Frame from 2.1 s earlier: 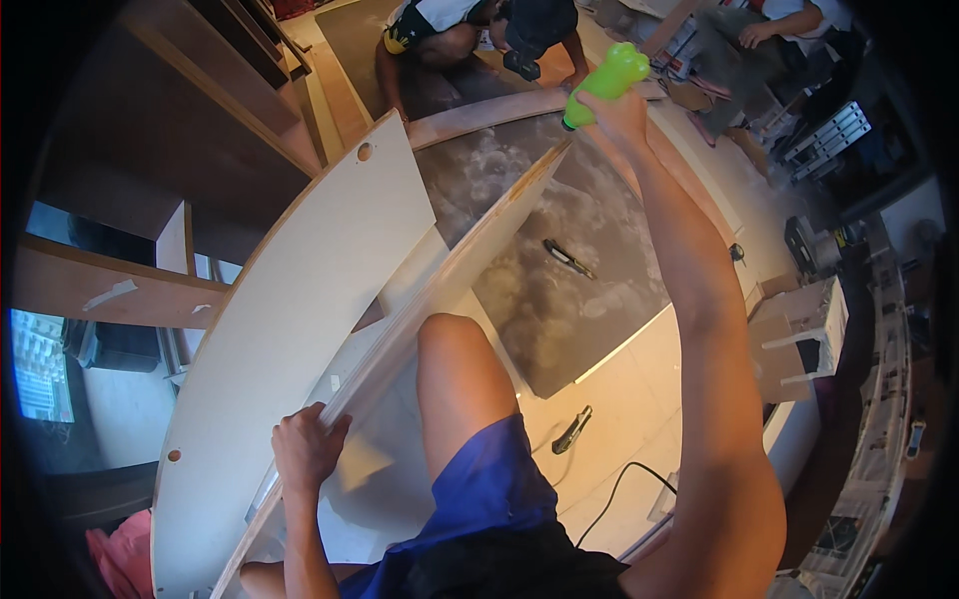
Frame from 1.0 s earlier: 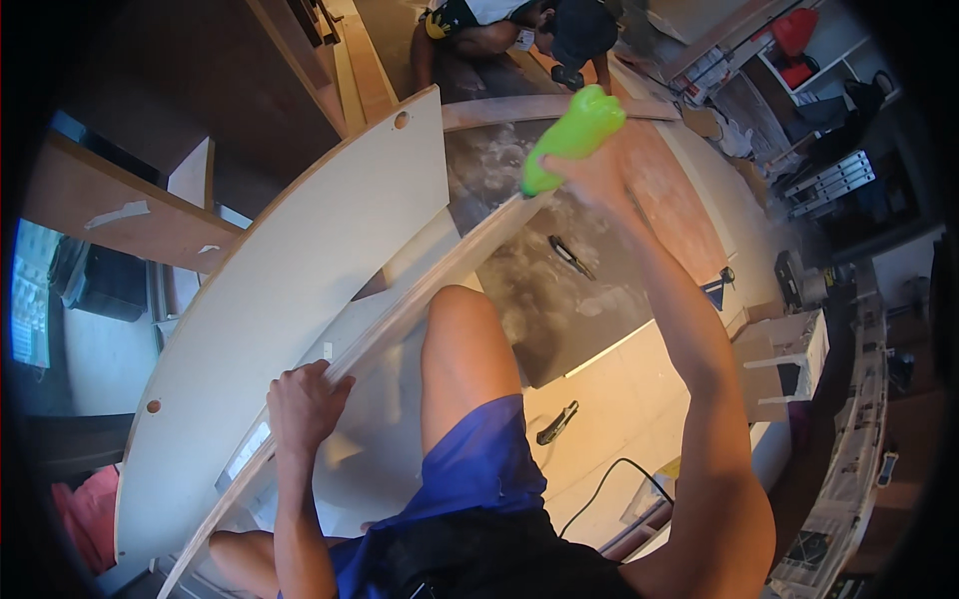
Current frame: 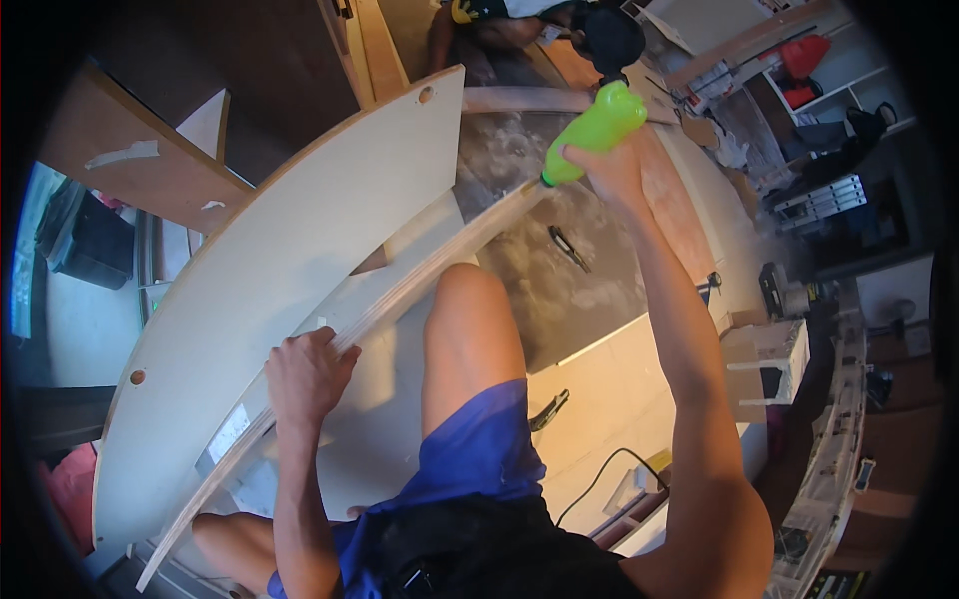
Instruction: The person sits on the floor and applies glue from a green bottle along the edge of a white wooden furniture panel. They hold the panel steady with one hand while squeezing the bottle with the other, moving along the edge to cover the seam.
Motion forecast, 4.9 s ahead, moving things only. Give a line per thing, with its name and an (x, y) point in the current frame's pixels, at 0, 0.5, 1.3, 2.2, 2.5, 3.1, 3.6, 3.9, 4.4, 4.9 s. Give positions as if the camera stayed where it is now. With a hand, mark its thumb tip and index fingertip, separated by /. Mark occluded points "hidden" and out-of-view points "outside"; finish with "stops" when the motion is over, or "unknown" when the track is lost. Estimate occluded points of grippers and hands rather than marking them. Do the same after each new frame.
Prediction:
green plastic glue bottle: (596, 130) (559, 155) (587, 141) (595, 132) (615, 127) (548, 162) (490, 202) (467, 220) (465, 218) (544, 183)
long white panel with bare plywood edge: (403, 291) (394, 296) (388, 310) (392, 301) (396, 299) (392, 304) (382, 310) (380, 314) (378, 316) (388, 319)
right hand: (575, 146)/(586, 128) (538, 172)/(551, 147) (541, 160)/(557, 143) (554, 152)/(572, 131) (571, 145)/(589, 124) (514, 189)/(523, 162) (451, 244)/(460, 214) (435, 255)/(441, 226) (435, 242)/(445, 216) (494, 216)/(511, 192)

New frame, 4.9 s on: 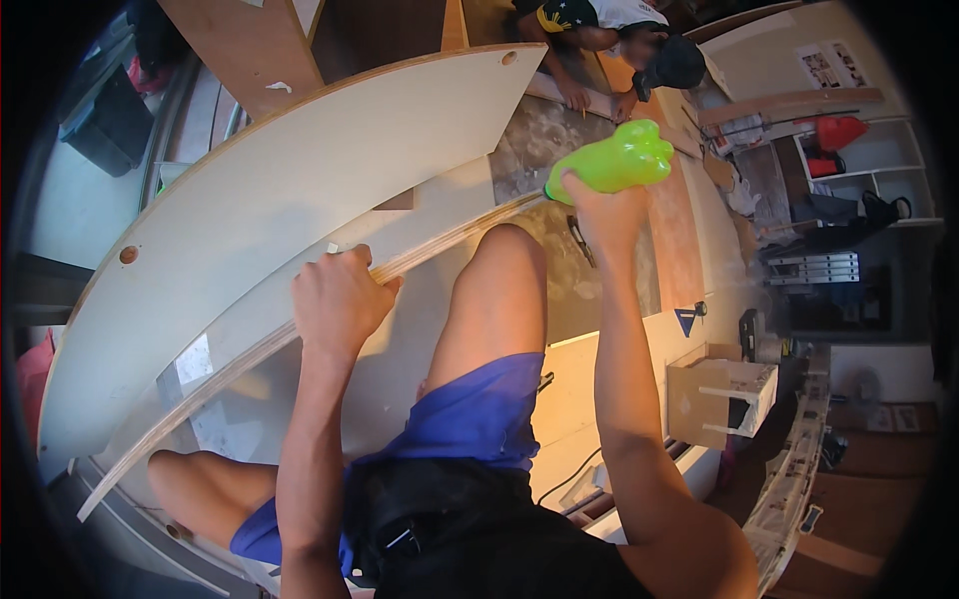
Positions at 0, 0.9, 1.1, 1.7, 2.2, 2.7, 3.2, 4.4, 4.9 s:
green plastic glue bottle: (610, 163) (610, 158) (623, 161) (612, 168) (597, 167) (593, 173) (578, 180) (547, 190) (550, 197)
long white panel with bare plywood edge: (424, 252) (424, 255) (426, 255) (423, 256) (420, 253) (416, 254) (416, 258) (407, 261) (409, 261)
right hand: (558, 178)/(576, 162) (569, 172)/(584, 157) (580, 173)/(594, 160) (571, 181)/(587, 165) (546, 188)/(564, 166) (549, 187)/(563, 172) (515, 205)/(534, 184) (495, 207)/(514, 185) (486, 224)/(506, 197)

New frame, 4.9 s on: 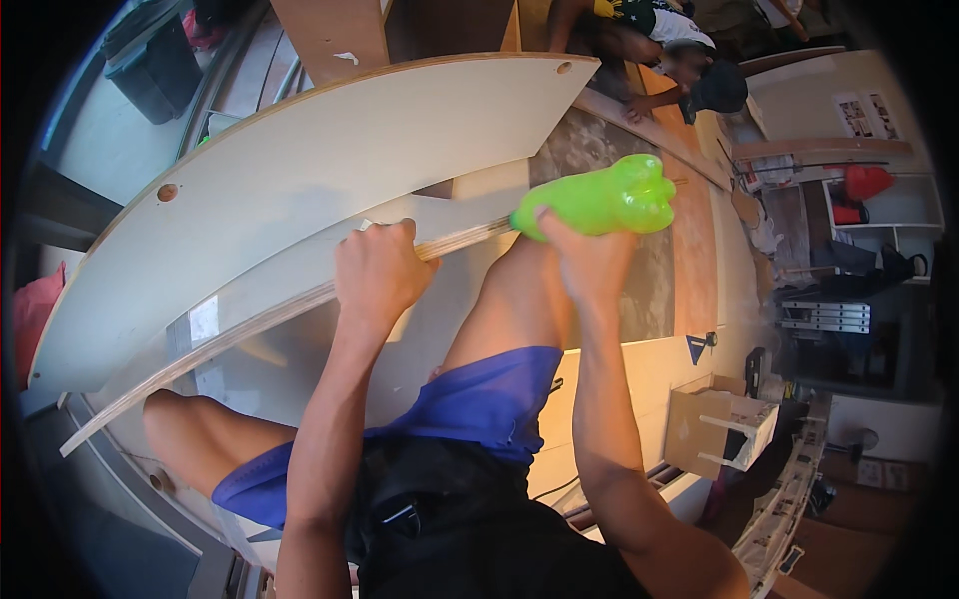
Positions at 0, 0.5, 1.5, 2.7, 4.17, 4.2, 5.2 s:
green plastic glue bottle: (595, 201) (563, 212) (547, 203) (525, 201) (552, 199) (539, 198) (531, 189)
long white panel with bare plywood edge: (448, 244) (416, 257) (376, 266) (364, 274) stops
left hand: (428, 261)/(401, 248) (282, 339)/(266, 310) (247, 342)/(228, 329) stops
right hand: (533, 217)/(554, 195) (514, 222)/(537, 195) (493, 220)/(514, 196) (473, 217)/(495, 193) (487, 213)/(511, 187) (474, 217)/(496, 187) (465, 214)/(484, 183)

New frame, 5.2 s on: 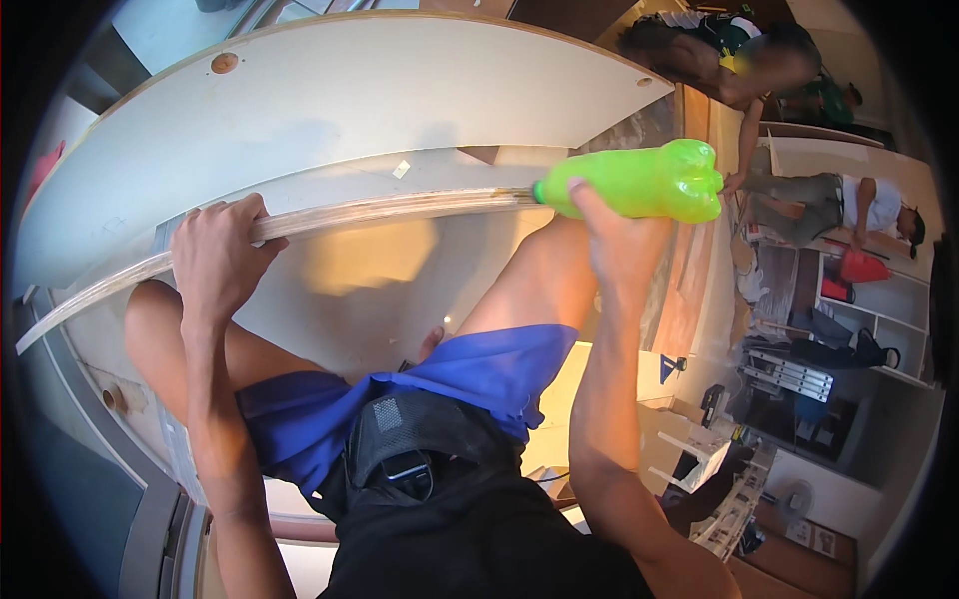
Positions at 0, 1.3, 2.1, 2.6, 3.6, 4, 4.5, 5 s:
green plastic glue bottle: (629, 183) (599, 185) (603, 180) (538, 185) (541, 189) (557, 182) (585, 181) (580, 184)
long white panel with bare plywood edge: (418, 208) (404, 208) (405, 207) (399, 208) (380, 214) stops
right hand: (563, 183)/(586, 161) (538, 189)/(565, 166) (534, 186)/(556, 164) (476, 201)/(494, 165) (479, 192)/(502, 169) (502, 199)/(522, 168) (510, 191)/(535, 164) (514, 199)/(540, 162)

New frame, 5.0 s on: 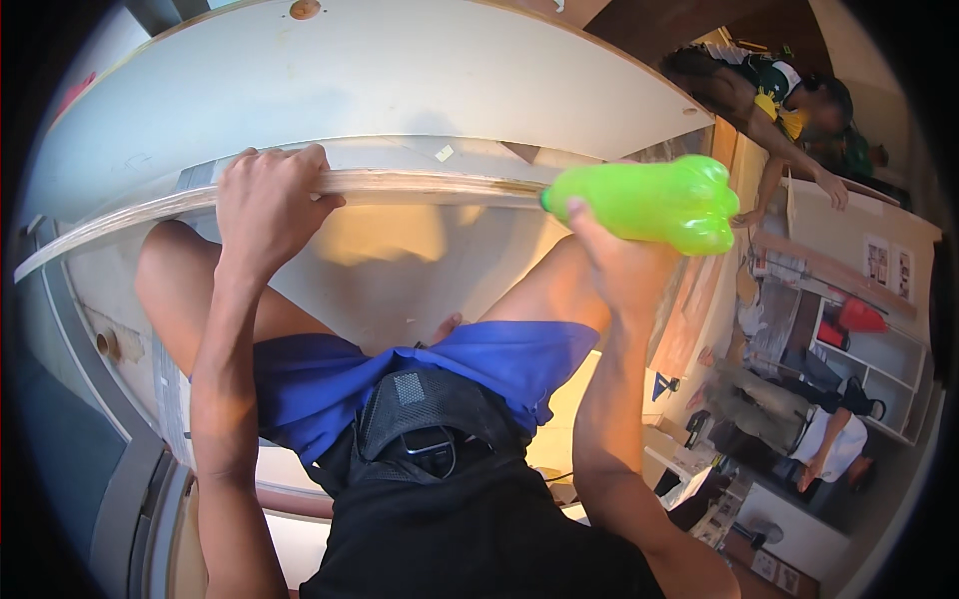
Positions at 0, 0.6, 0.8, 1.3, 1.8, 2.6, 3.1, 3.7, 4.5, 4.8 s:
green plastic glue bottle: (641, 201) (596, 176) (621, 183) (619, 172) (575, 151) (611, 165) (590, 168) (606, 161) (601, 158) (617, 165)
long white panel with bare plywood edge: (435, 189) (430, 186) (428, 188) (423, 183) (424, 178) (416, 176) (411, 179) (414, 181) (423, 183) (430, 181)
right hand: (580, 202)/(608, 173) (523, 188)/(546, 154) (544, 190)/(571, 156) (530, 183)/(556, 146) (502, 176)/(523, 137) (524, 185)/(548, 143) (520, 185)/(547, 139) (521, 168)/(544, 142) (532, 181)/(557, 143) (534, 184)/(556, 154)

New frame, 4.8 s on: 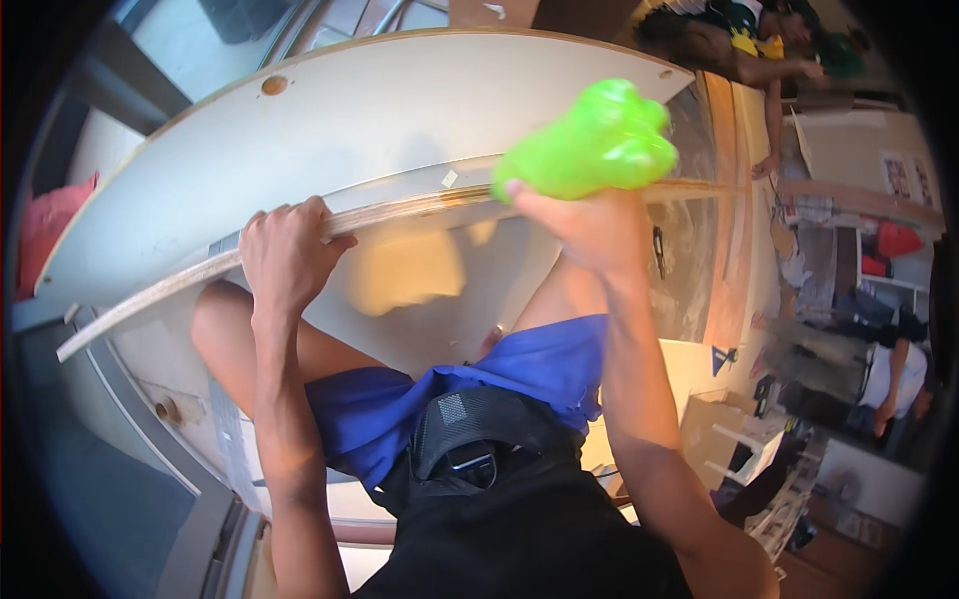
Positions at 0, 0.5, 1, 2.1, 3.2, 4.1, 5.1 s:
green plastic glue bottle: (584, 148) (536, 125) (732, 193) (549, 167) (700, 166) (728, 174) (691, 159)
long white panel with bare plywood edge: (430, 210) (449, 198) (486, 188) (519, 195) (501, 198) (516, 192) (467, 207)
left hand: (346, 240)/(318, 226) (340, 243)/(305, 226) (329, 240)/(294, 225) (325, 247)/(292, 234) (320, 249)/(287, 238) (316, 252)/(286, 239) (336, 246)/(305, 232)
right hand: (512, 188)/(526, 155) (507, 187)/(524, 151) (695, 181)/(710, 170) (496, 187)/(510, 158) (671, 168)/(680, 165) (707, 175)/(718, 169) (649, 164)/(663, 152)

